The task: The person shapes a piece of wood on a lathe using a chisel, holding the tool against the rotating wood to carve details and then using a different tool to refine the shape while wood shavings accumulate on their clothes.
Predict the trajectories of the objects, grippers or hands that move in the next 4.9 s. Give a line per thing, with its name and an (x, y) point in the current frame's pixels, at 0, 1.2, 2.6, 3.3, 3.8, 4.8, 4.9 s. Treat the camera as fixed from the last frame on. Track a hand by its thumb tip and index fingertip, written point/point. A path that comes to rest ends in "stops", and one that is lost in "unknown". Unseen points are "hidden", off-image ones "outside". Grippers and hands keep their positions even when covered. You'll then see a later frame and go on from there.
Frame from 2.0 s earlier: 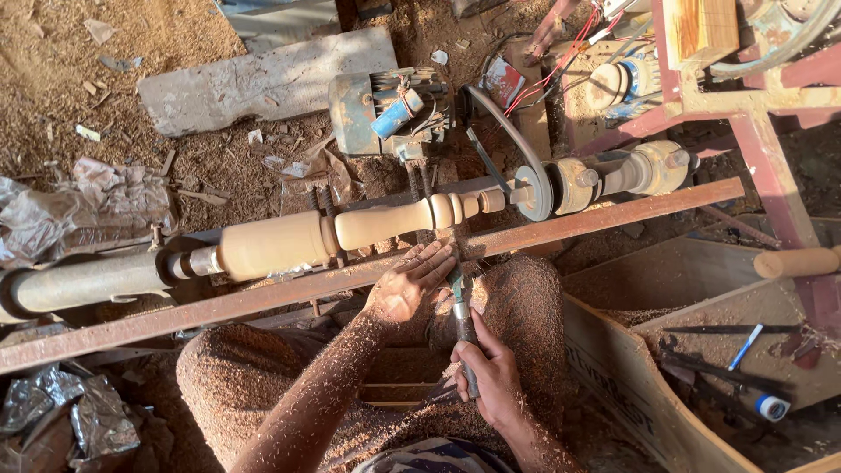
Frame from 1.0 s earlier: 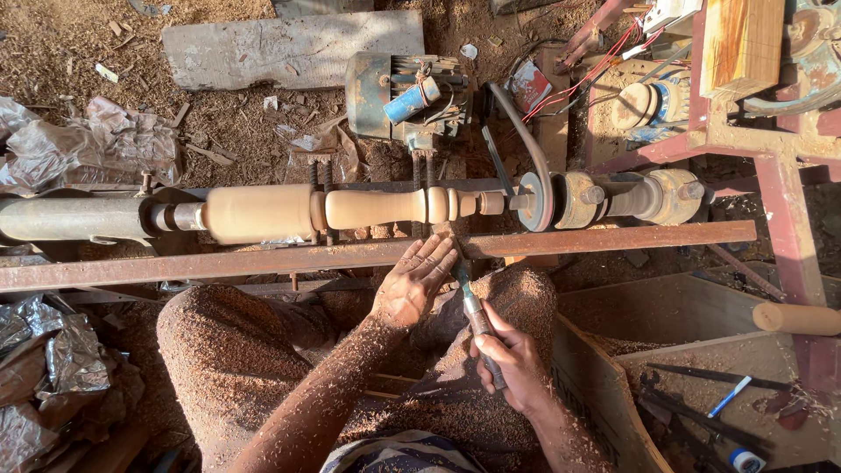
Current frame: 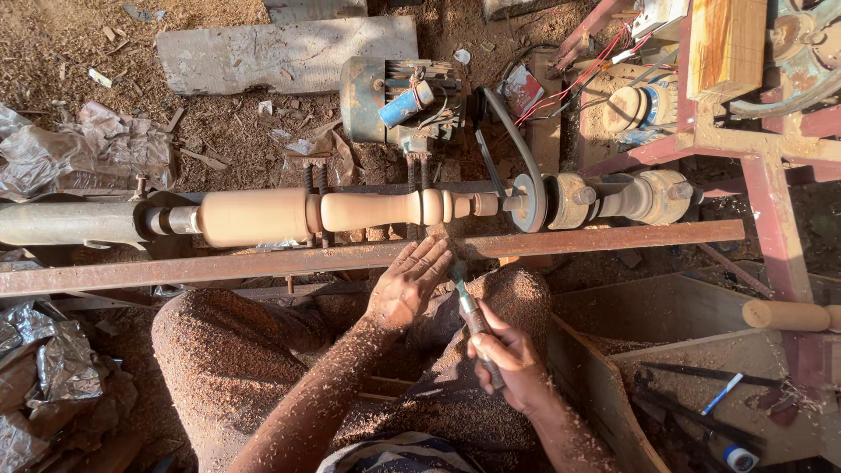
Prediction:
wide chisel with round handle and metal ferrule: (468, 305) (414, 306) (590, 413) (468, 308) (469, 310) (486, 305) (491, 304)
left hand: (433, 278)/(452, 251) (401, 273)/(419, 254) (572, 402)/(599, 370) (446, 283)/(462, 257) (456, 281)/(466, 255) (463, 282)/(476, 254) (463, 281)/(478, 252)
right hand: (474, 341)/(475, 301) (396, 337)/(427, 305) (574, 422)/(588, 397) (472, 343)/(481, 302) (470, 344)/(479, 304) (496, 341)/(500, 305) (501, 339)/(503, 302)

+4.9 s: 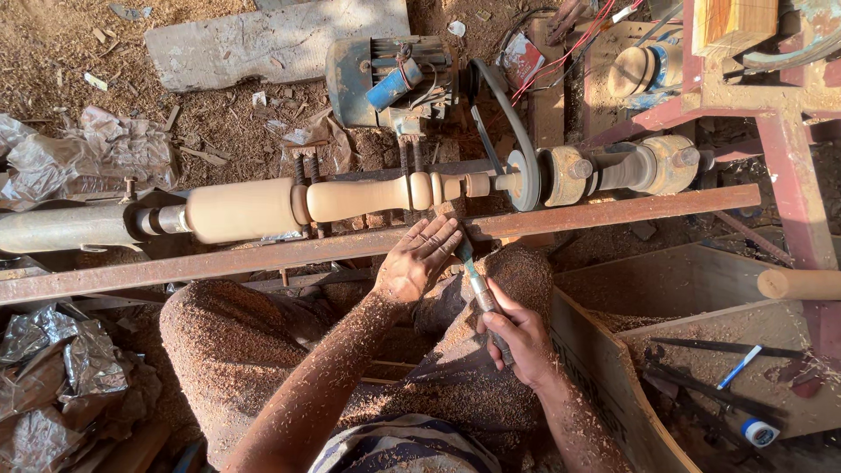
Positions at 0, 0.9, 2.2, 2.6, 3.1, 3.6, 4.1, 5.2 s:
wide chisel with round handle and metal ferrule: (477, 282) (480, 277) (493, 271) (495, 269) (488, 274) (478, 280) (468, 286) (437, 288)
left hand: (448, 261)/(460, 230) (447, 259)/(457, 228) (461, 257)/(461, 228) (460, 258)/(461, 230) (455, 260)/(455, 226) (447, 259)/(457, 230) (440, 261)/(453, 232) (425, 262)/(437, 236)
right hand: (489, 317)/(492, 279) (496, 310)/(495, 271) (516, 301)/(504, 264) (522, 297)/(507, 263) (506, 305)/(497, 269) (490, 312)/(491, 275) (476, 320)/(482, 283) (435, 325)/(452, 286)

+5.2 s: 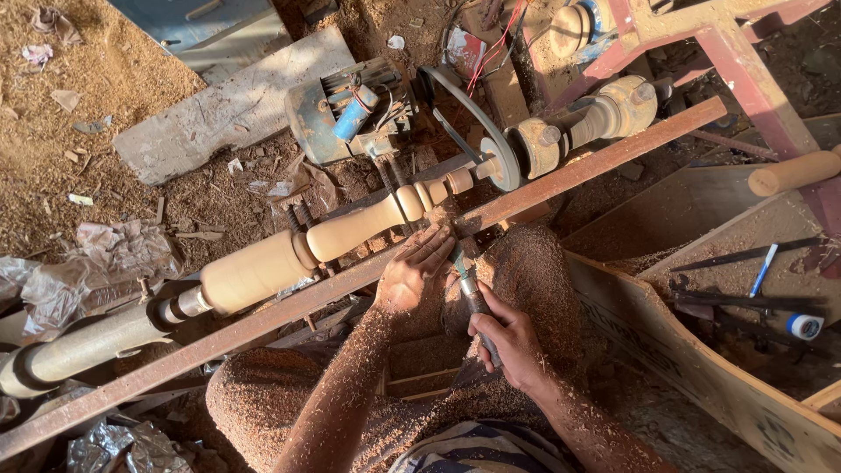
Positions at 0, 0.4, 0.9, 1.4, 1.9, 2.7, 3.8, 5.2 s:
wide chisel with round handle and metal ferrule: (468, 285) (459, 288) (444, 294) (435, 295) (429, 296) (422, 298) (421, 300) (520, 268)
left hand: (449, 265)/(452, 236) (434, 267)/(445, 241) (423, 269)/(440, 245) (418, 270)/(435, 246) (417, 276)/(434, 249) (414, 283)/(431, 253) (416, 283)/(431, 254) (492, 256)/(490, 220)
right hand: (476, 319)/(481, 279) (463, 324)/(471, 285) (444, 330)/(457, 291) (427, 331)/(445, 293) (416, 331)/(441, 297) (407, 333)/(433, 302) (406, 335)/(434, 305) (537, 297)/(530, 260)

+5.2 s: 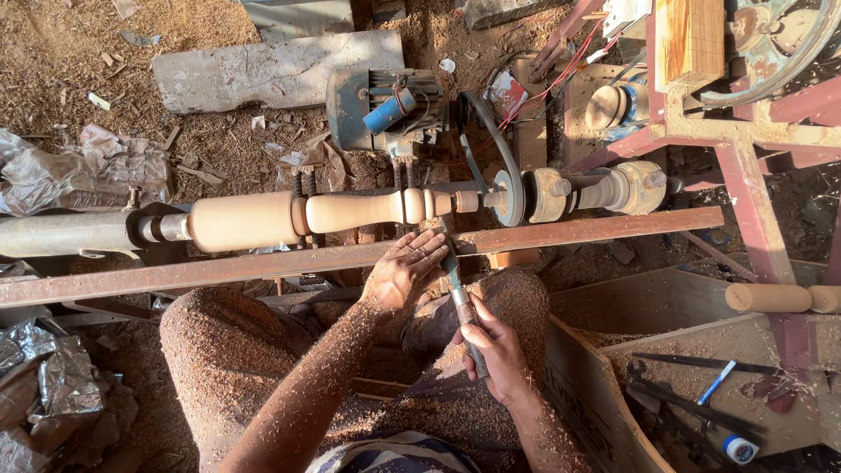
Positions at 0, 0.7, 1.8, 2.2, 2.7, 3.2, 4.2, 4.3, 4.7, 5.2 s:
wide chisel with round handle and metal ferrule: (460, 297) (624, 356) (640, 410) hidden hidden hidden hidden hidden hidden hidden
thin metal file with pointed tang: hidden hidden hidden hidden hidden (627, 405) (700, 412) (700, 412) (700, 412) hidden
long flat steel chisel: hidden hidden hidden hidden hidden hidden (659, 427) (660, 429) (663, 427) (617, 380)
left hand: (439, 277)/(446, 244) (373, 353)/(373, 330) (348, 368)/(344, 343) (348, 369)/(342, 346) (344, 371)/(338, 350) (369, 366)/(369, 342) (365, 380)/(364, 357) (363, 377)/(363, 355) (357, 375)/(358, 354) (351, 375)/(360, 356)
right hand: (467, 328)/(473, 293) (618, 355)/(614, 350) (693, 419)/(686, 420) (685, 407)/(694, 413) (700, 427)/(694, 425) (641, 398)/(621, 391) (688, 436)/(680, 429) (688, 437)/(679, 430) (675, 426)/(669, 421) (640, 386)/(631, 377)

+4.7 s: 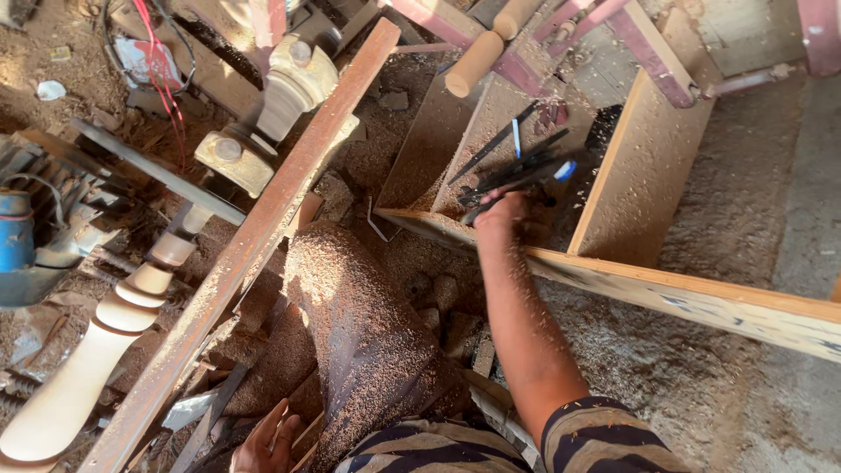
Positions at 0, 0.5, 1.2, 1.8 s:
long flat steel chisel: (510, 194) (446, 207) (283, 257) (261, 258)
left hand: (294, 421)/(283, 403) (281, 433)/(276, 410) (242, 310)/(234, 258) (223, 296)/(191, 267)
right hand: (515, 186)/(508, 188) (460, 194)/(452, 194) (343, 266)/(336, 241) (348, 257)/(328, 236)

